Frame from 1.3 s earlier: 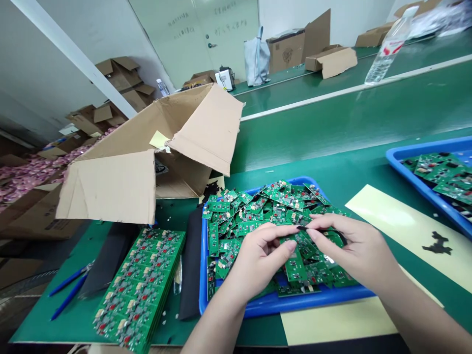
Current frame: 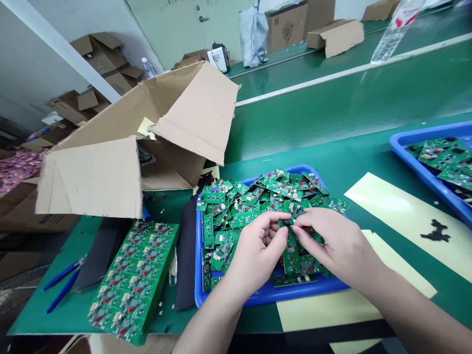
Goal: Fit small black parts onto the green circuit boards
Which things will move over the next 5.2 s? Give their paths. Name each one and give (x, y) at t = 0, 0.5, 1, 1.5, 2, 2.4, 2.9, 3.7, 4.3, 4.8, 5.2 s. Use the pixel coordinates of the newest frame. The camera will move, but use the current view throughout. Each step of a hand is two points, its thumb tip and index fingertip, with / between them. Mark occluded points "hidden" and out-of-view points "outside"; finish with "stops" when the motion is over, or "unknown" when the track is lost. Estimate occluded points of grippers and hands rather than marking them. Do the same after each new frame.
small green circuit board: (290, 250) (289, 251) (291, 251) (298, 255) (298, 250) (295, 251) (296, 250) (296, 246) (295, 249) (294, 253) (295, 253)
black foam strip: (291, 221) (291, 222) (289, 224) (289, 225) (290, 222) (290, 222) (290, 222) (313, 199) (331, 223) (327, 222) (325, 221)
left hand: (287, 231)/(294, 220) (287, 231)/(291, 222) (288, 227)/(288, 219) (297, 229)/(292, 220) (294, 231)/(291, 216) (291, 231)/(293, 218) (289, 230)/(292, 221) (291, 233)/(293, 224) stops
right hand: (298, 227)/(295, 234) (297, 227)/(296, 232) (296, 230)/(295, 235) (301, 232)/(298, 240) (301, 230)/(297, 238) (300, 230)/(296, 235) (302, 224)/(296, 226) (314, 216)/(332, 173) (326, 211)/(317, 184) (323, 215)/(316, 184) (315, 219)/(311, 185)

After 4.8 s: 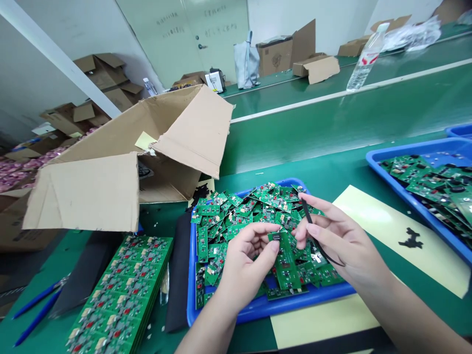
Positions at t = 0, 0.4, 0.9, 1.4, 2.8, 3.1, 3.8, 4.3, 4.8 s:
small green circuit board: (285, 263) (286, 263) (288, 267) (276, 244) (285, 270) (280, 272) (275, 266) (279, 263) (281, 266)
black foam strip: (313, 232) (311, 232) (303, 221) (316, 234) (326, 295) (307, 294) (298, 250) (326, 265) (297, 245)
left hand: (282, 244)/(280, 232) (281, 244)/(280, 232) (285, 245)/(279, 225) (274, 229)/(264, 213) (287, 249)/(297, 245) (293, 255)/(291, 260) (287, 248)/(291, 251) (278, 241)/(280, 238) (281, 247)/(285, 231)
right hand: (309, 226)/(301, 198) (303, 229)/(297, 198) (293, 237)/(293, 199) (308, 240)/(302, 209) (368, 315)/(295, 245) (325, 313)/(282, 246) (305, 250)/(306, 262) (315, 250)/(316, 258) (300, 245)/(303, 257)

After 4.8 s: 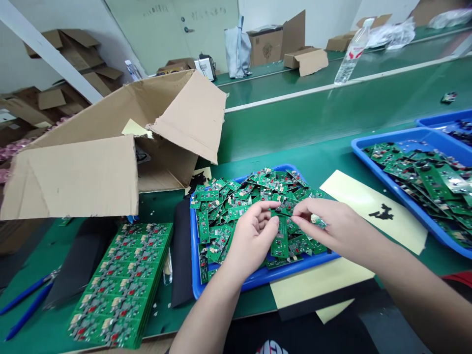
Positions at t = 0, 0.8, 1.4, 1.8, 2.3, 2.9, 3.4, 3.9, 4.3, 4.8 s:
small green circuit board: (280, 236) (278, 240) (279, 240) (276, 237) (272, 220) (291, 240) (291, 242) (298, 245) (299, 243) (297, 247)
black foam strip: (294, 217) (288, 214) (285, 215) (283, 221) (282, 221) (295, 238) (319, 256) (330, 257) (303, 241) (299, 226)
left hand: (279, 219)/(282, 206) (279, 219)/(282, 214) (285, 225)/(284, 200) (284, 226)/(276, 195) (283, 221)/(274, 200) (292, 232)/(287, 217) (291, 230)/(289, 220) (301, 244)/(297, 227) (307, 262)/(301, 221) (300, 255)/(300, 222)
right hand: (296, 216)/(298, 227) (296, 215)/(297, 226) (293, 213)/(291, 220) (301, 207)/(301, 177) (284, 226)/(272, 217) (318, 205)/(302, 218) (305, 244)/(305, 268) (299, 244)/(312, 262) (309, 235)/(318, 252) (308, 223)/(309, 234)

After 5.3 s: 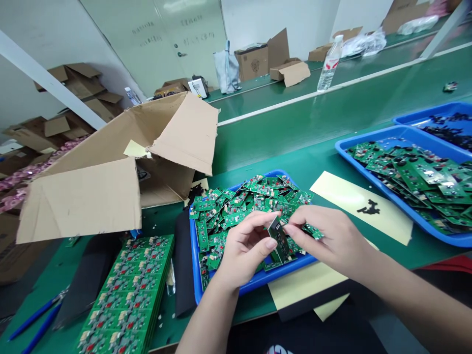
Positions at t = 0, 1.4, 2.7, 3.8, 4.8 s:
small green circuit board: (278, 241) (281, 238) (279, 236) (275, 240) (273, 228)
black foam strip: (281, 225) (304, 228) (281, 225) (271, 222) hidden
left hand: (279, 243)/(280, 217) (279, 233)/(285, 223) (282, 239)/(270, 206) (270, 227)/(271, 214) (263, 221)/(260, 219)
right hand: (289, 225)/(297, 240) (292, 208)/(282, 221) (282, 233)/(284, 233) (281, 222)/(278, 231) (350, 180)/(347, 181)

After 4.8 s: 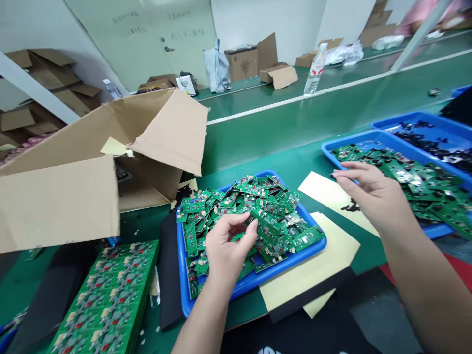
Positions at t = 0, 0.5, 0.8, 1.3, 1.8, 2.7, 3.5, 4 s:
small green circuit board: (264, 230) (271, 236) (271, 239) (269, 251) (262, 254) (294, 252) (426, 187) hidden
left hand: (254, 223)/(252, 220) (259, 223)/(259, 219) (259, 224)/(260, 220) (260, 229)/(261, 226) (265, 238)/(262, 226) (279, 238)/(284, 237) (285, 338)/(281, 345) (286, 322)/(278, 324)
right hand: (336, 181)/(334, 182) (341, 200)/(342, 208) (340, 203)/(343, 208) (343, 207)/(348, 208) unknown

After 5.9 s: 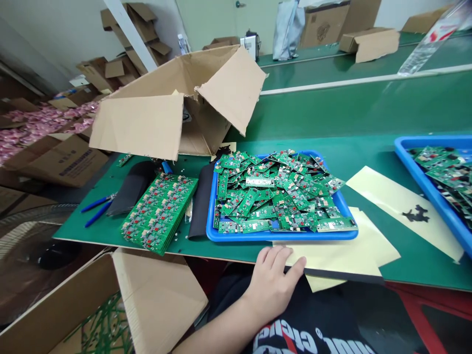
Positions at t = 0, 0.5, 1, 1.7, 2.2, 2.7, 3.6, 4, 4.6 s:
black foam strip: hidden hidden hidden (336, 243) (327, 247) (327, 247) (329, 251) (330, 254) (333, 242)
small green circuit board: hidden hidden (260, 175) (307, 255) (316, 263) (317, 262) (324, 260) (325, 263) (315, 254)
left hand: (299, 275)/(305, 263) (262, 201)/(265, 189) (275, 183)/(264, 174) (326, 249)/(332, 238) (331, 252)/(346, 242) (331, 245)/(346, 248) (330, 249)/(340, 278) (332, 256)/(335, 287) (330, 263)/(337, 236)

